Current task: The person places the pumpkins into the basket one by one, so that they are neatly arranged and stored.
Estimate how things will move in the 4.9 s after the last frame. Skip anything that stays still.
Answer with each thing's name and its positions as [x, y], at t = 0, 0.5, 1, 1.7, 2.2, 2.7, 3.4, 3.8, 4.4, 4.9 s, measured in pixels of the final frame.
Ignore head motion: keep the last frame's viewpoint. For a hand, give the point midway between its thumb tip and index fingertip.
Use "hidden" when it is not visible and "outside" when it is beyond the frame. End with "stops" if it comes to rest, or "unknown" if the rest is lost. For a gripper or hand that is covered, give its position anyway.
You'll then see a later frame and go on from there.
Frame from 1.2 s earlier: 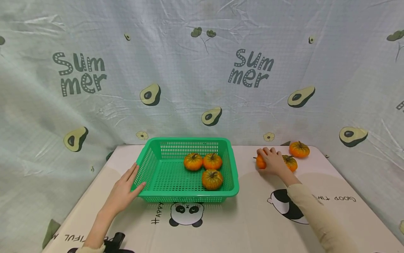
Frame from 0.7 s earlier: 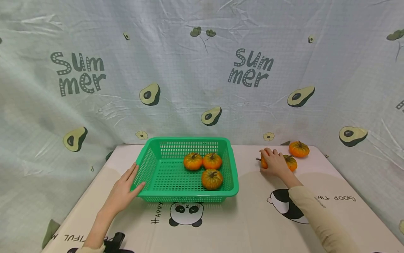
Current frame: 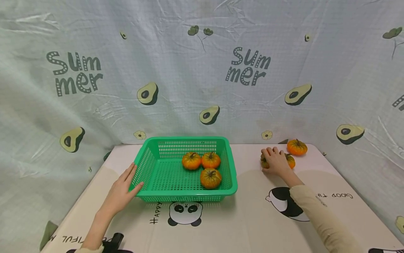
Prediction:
small orange pumpkin: [268, 160] [269, 160] [266, 161] [255, 158] [249, 157] [243, 158] [237, 158] [222, 154] [196, 150] [182, 158]
right hand: [260, 161] [260, 160] [257, 160] [247, 157] [241, 156] [235, 158] [228, 158] [214, 155] [188, 150] [174, 158]

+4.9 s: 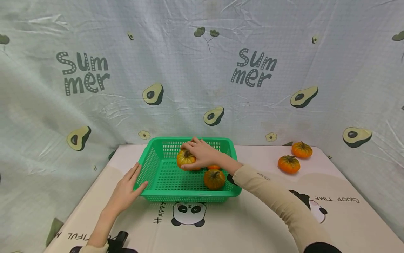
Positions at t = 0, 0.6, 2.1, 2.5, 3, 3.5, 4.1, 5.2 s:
small orange pumpkin: [187, 159] [189, 170] [194, 179] stops
right hand: [178, 158] [181, 171] [184, 169] [189, 161] [209, 160] [229, 163] [249, 165] [285, 156]

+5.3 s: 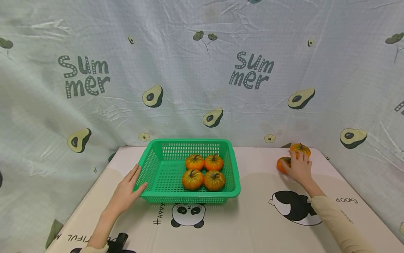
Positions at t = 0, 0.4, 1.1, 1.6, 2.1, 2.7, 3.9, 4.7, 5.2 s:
small orange pumpkin: [286, 165] [286, 165] [286, 165] [286, 165] [285, 165] [283, 164] [263, 155] [238, 150] [211, 145]
right hand: [283, 156] [283, 158] [283, 162] [284, 162] [283, 162] [279, 161] [258, 154] [231, 149] [205, 143]

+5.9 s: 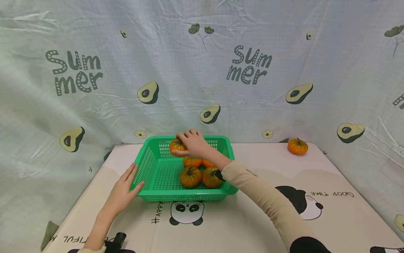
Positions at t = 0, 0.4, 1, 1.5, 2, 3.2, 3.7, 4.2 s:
small orange pumpkin: [179, 148] [172, 151] [170, 157] [172, 162] stops
right hand: [172, 145] [166, 148] [163, 154] [165, 158] [166, 158] [176, 145] [203, 142] [236, 146]

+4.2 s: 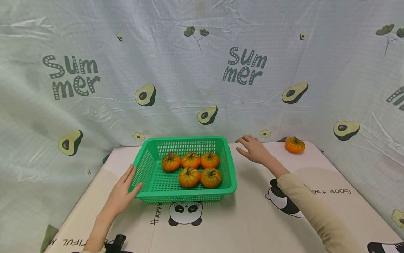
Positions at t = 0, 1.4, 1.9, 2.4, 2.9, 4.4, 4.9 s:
small orange pumpkin: [295, 145] [293, 145] [293, 145] [293, 145] [293, 146] [286, 146] [276, 148]
right hand: [233, 146] [294, 141] [292, 143] [291, 146] [291, 146] [282, 144] [271, 147]

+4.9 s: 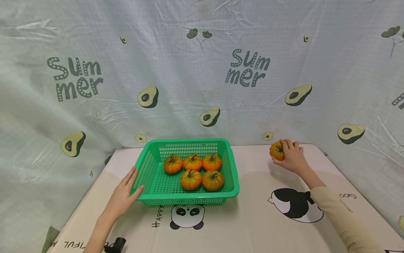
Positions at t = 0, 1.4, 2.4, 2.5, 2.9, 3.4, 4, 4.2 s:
small orange pumpkin: [279, 151] [250, 159] [212, 164] [207, 164] [187, 158] [177, 163] [171, 172] [169, 174]
right hand: [274, 150] [243, 158] [205, 165] [199, 164] [180, 159] [171, 162] [164, 173] [161, 175]

